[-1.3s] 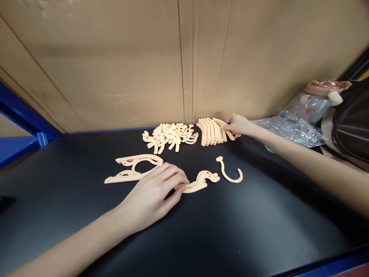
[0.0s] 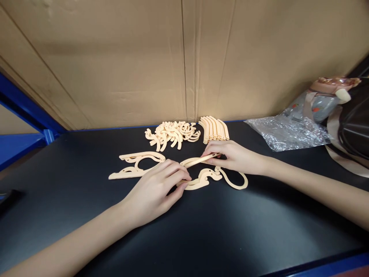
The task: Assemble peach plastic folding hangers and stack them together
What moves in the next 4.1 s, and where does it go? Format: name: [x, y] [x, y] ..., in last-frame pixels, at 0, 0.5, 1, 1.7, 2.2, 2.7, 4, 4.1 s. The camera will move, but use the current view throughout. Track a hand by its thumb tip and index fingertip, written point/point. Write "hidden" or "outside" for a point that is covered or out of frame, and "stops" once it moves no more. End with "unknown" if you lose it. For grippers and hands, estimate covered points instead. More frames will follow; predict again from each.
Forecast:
peach plastic hanger hook: [234, 185] [234, 185] [234, 185] [234, 185] [231, 183] [242, 176] [226, 168] [223, 169]
long curved peach hanger arm: [195, 159] [201, 153] [198, 155] [204, 155] stops
notched peach hanger end piece: [204, 172] [203, 173] [203, 173] [203, 173] [203, 173] [206, 176] [205, 181] [205, 181]
notched peach hanger end piece: [199, 183] [200, 183] [200, 183] [200, 183] [200, 183] [206, 185] [213, 195] [213, 195]
left hand: [185, 182]/[192, 183] [179, 174]/[183, 175] [178, 175]/[183, 175] [184, 181]/[188, 178] [181, 166]/[183, 165] [207, 176]/[210, 169] [215, 196]/[213, 194] [215, 197]/[213, 194]
right hand: [207, 161]/[203, 161] [205, 152]/[203, 153] [202, 157]/[200, 155] [205, 151]/[203, 149] [234, 187]/[241, 176] [252, 181]/[254, 181] [234, 218]/[210, 185] [234, 221]/[210, 182]

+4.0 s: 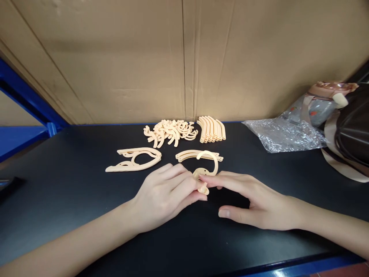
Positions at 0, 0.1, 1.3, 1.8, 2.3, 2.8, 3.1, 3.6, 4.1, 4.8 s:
peach plastic hanger hook: [215, 165] [213, 165] [239, 139] [237, 140] [229, 151] [227, 154] [226, 155] [219, 156] [211, 150] [210, 153]
long curved peach hanger arm: [198, 156] [198, 156] [202, 161] [199, 163] [152, 178] [157, 188] [175, 174] [190, 168] [190, 171] [195, 171]
left hand: [203, 191]/[202, 189] [203, 192]/[202, 189] [185, 170]/[179, 170] [181, 151]/[176, 153] [170, 143]/[178, 149] [186, 155]/[193, 163] [190, 160]/[183, 182] [190, 172]/[187, 177] [191, 174]/[184, 184] [192, 174]/[193, 175]
right hand: [221, 213]/[199, 180] [220, 215]/[199, 177] [231, 146]/[231, 141] [228, 151]/[228, 144] [222, 164]/[217, 152] [219, 168]/[217, 162] [220, 170]/[216, 163] [213, 168]/[210, 160] [206, 158]/[201, 147] [207, 163]/[201, 151]

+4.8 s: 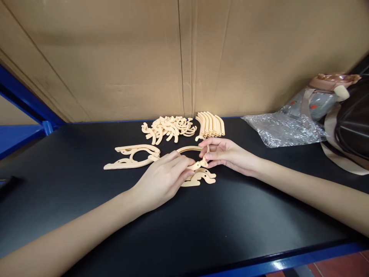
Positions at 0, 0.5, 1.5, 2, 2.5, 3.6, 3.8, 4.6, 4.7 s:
peach plastic hanger hook: [208, 148] [208, 148] [207, 146] [206, 144] [209, 142] [210, 143] [210, 143] [186, 115] [173, 113]
long curved peach hanger arm: [193, 167] [194, 169] [193, 166] [197, 169] [194, 168] [194, 167] [194, 167] [169, 150] [166, 142]
left hand: [191, 169]/[191, 171] [192, 171]/[194, 170] [190, 169]/[197, 162] [189, 172]/[202, 164] [190, 170]/[196, 164] [190, 169]/[196, 160] [190, 169]/[196, 161] [178, 151]/[179, 140] [175, 147]/[175, 138]
right hand: [206, 158]/[199, 147] [204, 159]/[198, 152] [205, 158]/[201, 153] [203, 161]/[199, 162] [203, 161]/[200, 162] [202, 161]/[200, 162] [202, 161]/[200, 162] [208, 153]/[204, 134] [208, 153]/[200, 143]

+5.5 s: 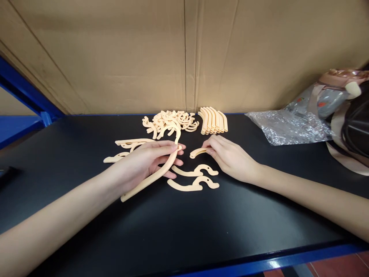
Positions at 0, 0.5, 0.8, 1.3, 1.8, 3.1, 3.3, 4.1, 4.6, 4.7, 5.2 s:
peach plastic hanger hook: [177, 126] [179, 130] [177, 128] [181, 135] [186, 137] [188, 137] [188, 137] [191, 136] [192, 138] [193, 138] [196, 137]
long curved peach hanger arm: [153, 177] [156, 178] [157, 173] [158, 181] [160, 183] [161, 188] [161, 186] [165, 181] [166, 181] [166, 182] [173, 175]
long curved peach hanger arm: [202, 151] [209, 160] [210, 151] [202, 155] [197, 159] [199, 165] [199, 165] [198, 165] [198, 167] [199, 167] [204, 165]
left hand: [179, 149]/[185, 148] [184, 153]/[187, 148] [180, 146]/[185, 145] [183, 153]/[189, 150] [186, 152]/[193, 150] [194, 160]/[189, 167] [193, 160]/[191, 165] [189, 157]/[195, 159] [190, 158]/[197, 163] [190, 158]/[197, 163] [192, 162]/[189, 176]
right hand: [208, 150]/[205, 152] [203, 160]/[205, 154] [205, 157]/[209, 153] [203, 160]/[206, 160] [202, 164]/[202, 163] [202, 169]/[207, 165] [202, 169]/[208, 165] [202, 170]/[209, 168] [203, 171]/[207, 167] [202, 171]/[208, 168] [201, 170]/[204, 163]

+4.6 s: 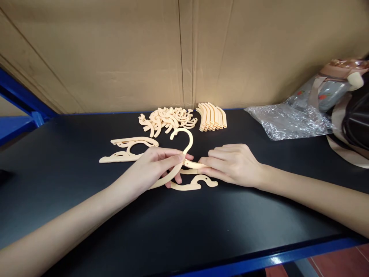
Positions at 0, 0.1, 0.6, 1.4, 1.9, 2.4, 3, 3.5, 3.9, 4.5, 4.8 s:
peach plastic hanger hook: [190, 135] [190, 136] [193, 134] [200, 127] [204, 129] [197, 146] [203, 156] hidden hidden hidden hidden
long curved peach hanger arm: [163, 181] [164, 181] [170, 174] [182, 166] [193, 158] [196, 157] [203, 165] [199, 165] [199, 163] stops
long curved peach hanger arm: [197, 165] [197, 165] [202, 163] [205, 123] [206, 122] [195, 141] [194, 150] [193, 150] [195, 150] stops
notched peach hanger end piece: [193, 172] [193, 172] [193, 172] [193, 172] [193, 172] [193, 172] [197, 176] [197, 174] [191, 163] [186, 163] [192, 164]
left hand: [187, 156]/[195, 161] [188, 156]/[196, 161] [190, 160]/[188, 175] [195, 168]/[191, 167] [181, 156]/[187, 154] [175, 156]/[191, 154] [194, 180]/[196, 178] [194, 175]/[191, 173] [184, 158]/[184, 159] [191, 163]/[180, 163] [194, 168]/[184, 169]
right hand: [201, 169]/[206, 165] [201, 169]/[207, 166] [200, 168]/[203, 160] [207, 150]/[206, 146] [216, 146]/[214, 148] [215, 147]/[212, 155] [209, 152]/[204, 159] [202, 162]/[202, 164] [203, 168]/[203, 167] [202, 167]/[202, 162] [201, 170]/[201, 163]

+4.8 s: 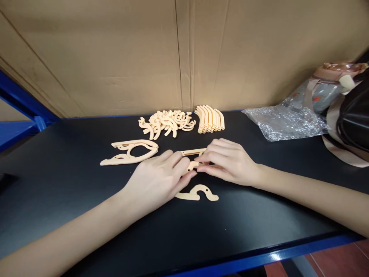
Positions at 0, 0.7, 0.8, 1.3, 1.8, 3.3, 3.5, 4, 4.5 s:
peach plastic hanger hook: hidden hidden hidden hidden hidden [205, 150] [209, 137] [219, 128] [227, 123]
long curved peach hanger arm: [196, 162] [195, 162] [195, 162] [197, 166] [197, 168] [202, 164] [205, 164] [206, 161] [210, 163]
long curved peach hanger arm: [195, 152] [196, 150] [196, 150] [196, 153] [198, 155] [206, 139] [211, 131] [217, 121] [226, 116]
notched peach hanger end piece: [190, 165] [173, 159] [173, 159] [177, 165] [180, 167] hidden hidden [175, 160] [180, 168]
left hand: [193, 169]/[183, 171] [188, 163]/[166, 173] [188, 164]/[165, 173] [188, 167]/[170, 176] [188, 170]/[170, 171] [179, 160]/[180, 158] [178, 160]/[181, 158] [171, 159]/[170, 159] [178, 167]/[170, 172]
right hand: [199, 171]/[200, 164] [203, 171]/[198, 165] [204, 171]/[198, 165] [205, 175]/[198, 168] [206, 176]/[200, 169] [211, 150]/[197, 144] [216, 140]/[203, 135] [220, 132]/[216, 125] [224, 126]/[225, 119]

